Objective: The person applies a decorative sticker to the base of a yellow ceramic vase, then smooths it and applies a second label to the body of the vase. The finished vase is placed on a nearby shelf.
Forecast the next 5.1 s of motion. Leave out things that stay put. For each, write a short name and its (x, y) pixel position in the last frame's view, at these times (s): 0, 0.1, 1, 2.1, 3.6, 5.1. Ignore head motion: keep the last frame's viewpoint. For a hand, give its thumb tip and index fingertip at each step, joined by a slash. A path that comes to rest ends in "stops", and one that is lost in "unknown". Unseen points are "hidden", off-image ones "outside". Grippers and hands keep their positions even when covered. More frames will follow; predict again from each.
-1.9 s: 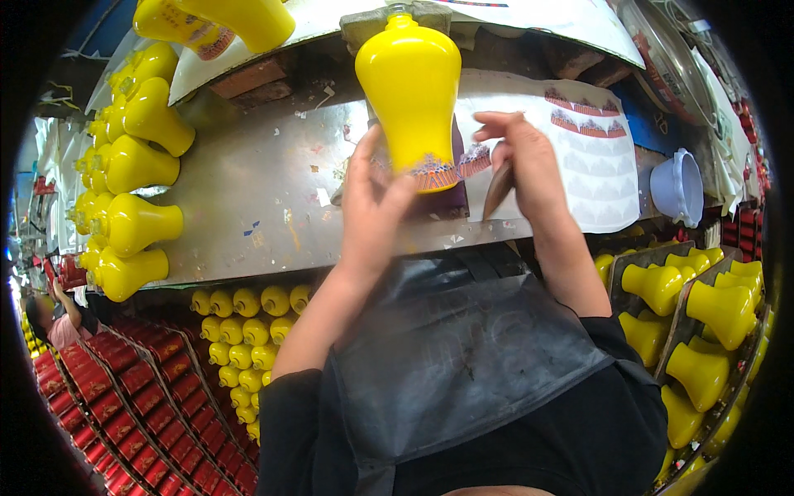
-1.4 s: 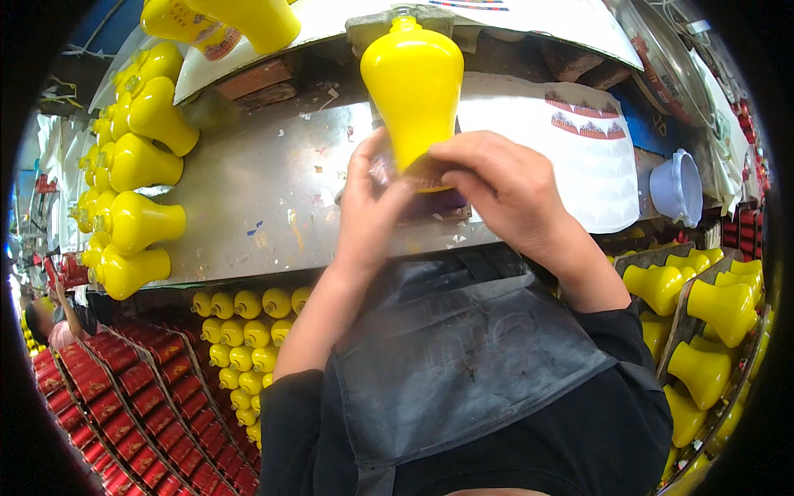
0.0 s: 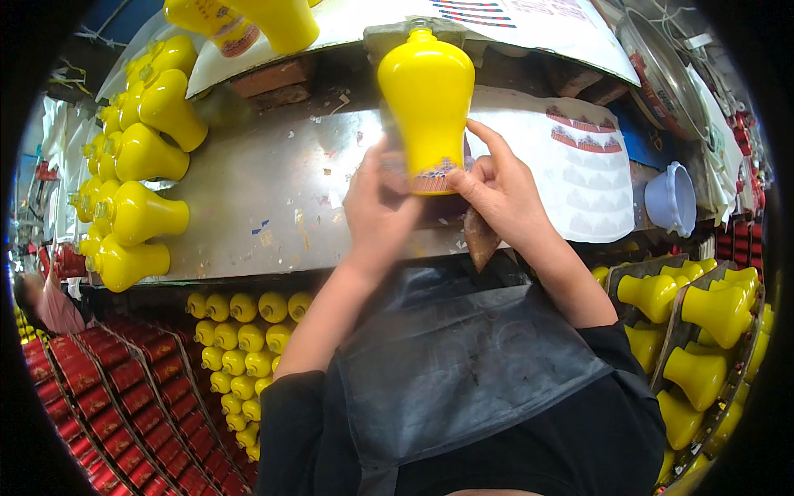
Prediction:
brown flat scraper: (480, 237) (485, 228) (480, 232) (460, 233) (464, 232) (470, 230)
left hand: (423, 190)/(383, 135) (425, 191)/(389, 133) (400, 175)/(382, 135) (426, 217)/(406, 169) (426, 207)/(403, 163) (434, 213)/(405, 159)
right hand: (457, 171)/(463, 130) (455, 169)/(458, 127) (448, 175)/(465, 127) (440, 189)/(465, 117) stops

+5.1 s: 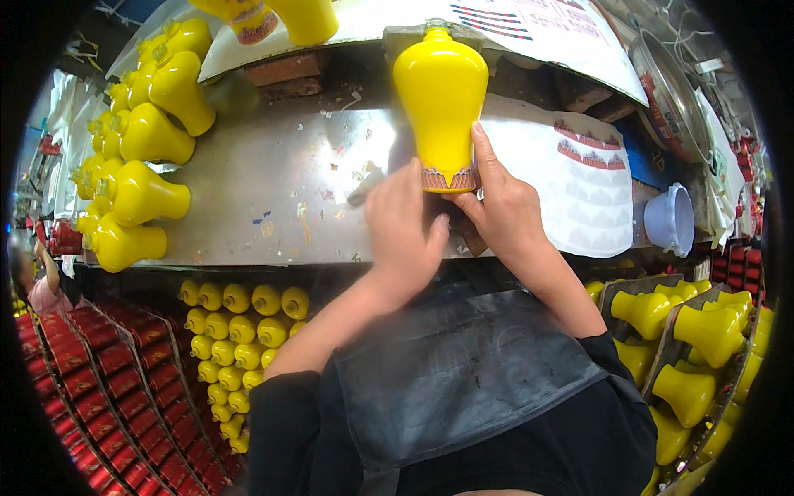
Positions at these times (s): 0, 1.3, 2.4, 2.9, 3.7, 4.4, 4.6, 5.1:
brown flat scraper: (473, 236) (494, 228) (506, 241) (514, 246) (500, 229) (480, 238) (482, 238) (487, 215)
left hand: (438, 216)/(414, 160) (449, 205)/(417, 139) (440, 192)/(408, 115) (434, 177)/(405, 120) (457, 196)/(407, 113) (438, 172)/(402, 123) (439, 173)/(403, 125) (449, 183)/(403, 122)
right hand: (452, 191)/(478, 123) (470, 165)/(480, 117) (494, 168)/(472, 184) (482, 188)/(479, 191) (479, 169)/(471, 154) (458, 174)/(456, 149) (458, 175)/(455, 146) (461, 151)/(469, 127)

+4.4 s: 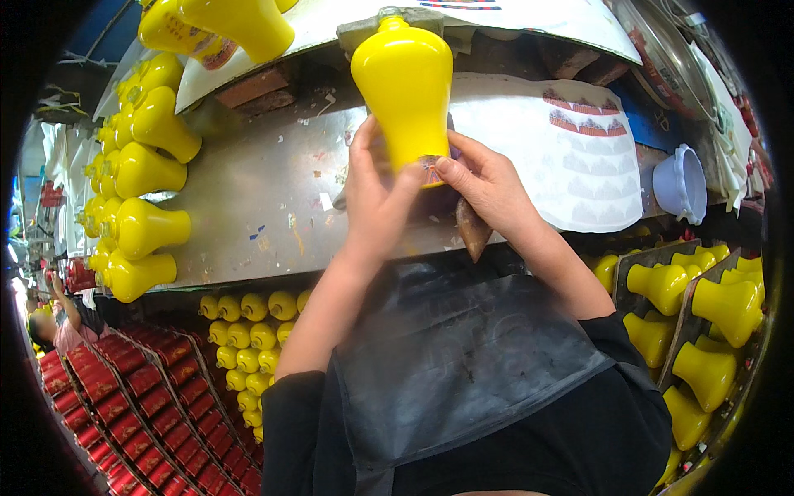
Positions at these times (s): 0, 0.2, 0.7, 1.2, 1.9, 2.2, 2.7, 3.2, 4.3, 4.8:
brown flat scraper: (473, 228) (474, 228) (477, 203) (477, 226) (480, 220) (475, 224) (472, 221) (477, 221) (476, 223) (473, 212)
left hand: (417, 166)/(376, 120) (418, 167)/(377, 122) (429, 176)/(376, 119) (438, 193)/(384, 117) (417, 172)/(378, 120) (412, 168)/(377, 121) (412, 162)/(376, 121) (410, 159)/(377, 121) (422, 166)/(374, 122) (411, 158)/(375, 122)
right hand: (440, 165)/(437, 137) (440, 165)/(437, 134) (438, 140)/(449, 112) (450, 159)/(447, 132) (445, 152)/(437, 129) (437, 160)/(432, 133) (432, 165)/(437, 135) (431, 170)/(437, 136) (440, 157)/(438, 130) (434, 143)/(438, 124)

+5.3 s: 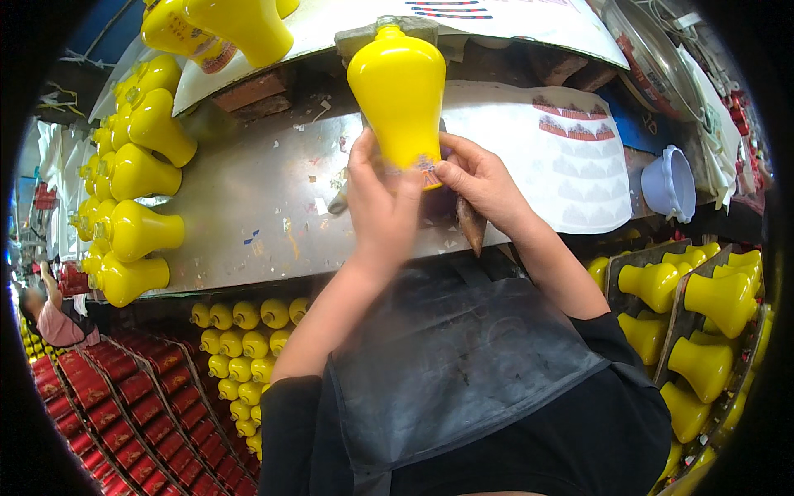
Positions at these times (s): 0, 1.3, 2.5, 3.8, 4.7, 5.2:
brown flat scraper: (471, 223) (464, 186) (477, 209) (460, 224) stops
left hand: (402, 169)/(370, 131) (419, 197)/(391, 158) (419, 169)/(376, 138) (407, 171)/(370, 136) (413, 181)/(375, 137) (414, 184)/(376, 138)
right hand: (437, 162)/(429, 136) (467, 182)/(472, 158) (462, 159)/(442, 148) (432, 165)/(432, 129) stops

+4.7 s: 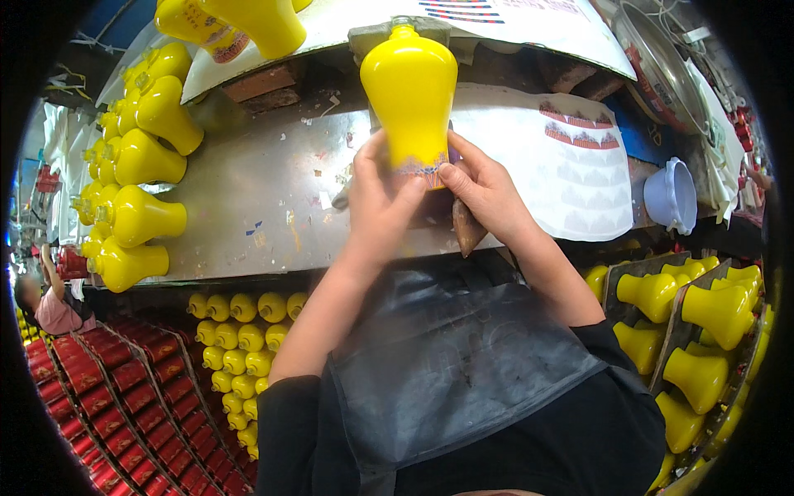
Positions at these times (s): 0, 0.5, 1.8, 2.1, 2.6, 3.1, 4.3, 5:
brown flat scraper: (468, 224) (467, 226) (457, 151) (463, 145) (467, 223) (468, 223) (435, 149) (447, 157)
left hand: (418, 180)/(382, 134) (420, 182)/(383, 135) (434, 191)/(391, 125) (427, 194)/(383, 125) (408, 171)/(380, 123) (408, 169)/(380, 123) (425, 185)/(380, 118) (432, 183)/(388, 109)
right hand: (440, 168)/(442, 129) (442, 170)/(444, 128) (466, 158)/(458, 127) (474, 149)/(467, 116) (440, 169)/(442, 139) (439, 168)/(445, 136) (457, 156)/(445, 126) (455, 166)/(451, 131)

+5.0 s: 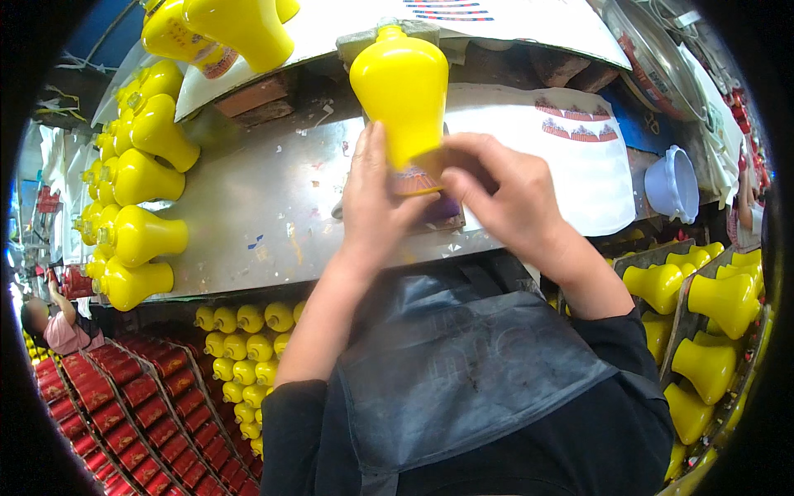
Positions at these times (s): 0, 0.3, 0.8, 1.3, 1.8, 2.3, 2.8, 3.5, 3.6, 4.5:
brown flat scraper: (443, 162) (476, 181) (473, 193) (456, 180) (464, 224) (470, 225) (476, 204) (395, 161) (392, 183) (436, 149)
left hand: (430, 188)/(381, 117) (430, 183)/(393, 113) (424, 187)/(375, 112) (418, 180)/(372, 117) (424, 178)/(370, 118) (415, 182)/(371, 116) (423, 180)/(373, 118) (433, 190)/(377, 124) (435, 190)/(381, 124) (444, 194)/(387, 121)
right hand: (451, 171)/(446, 136) (476, 165)/(475, 143) (475, 179)/(471, 158) (466, 171)/(456, 144) (432, 178)/(436, 144) (433, 176)/(436, 140) (452, 153)/(440, 140) (426, 169)/(400, 151) (425, 179)/(391, 157) (456, 153)/(430, 126)

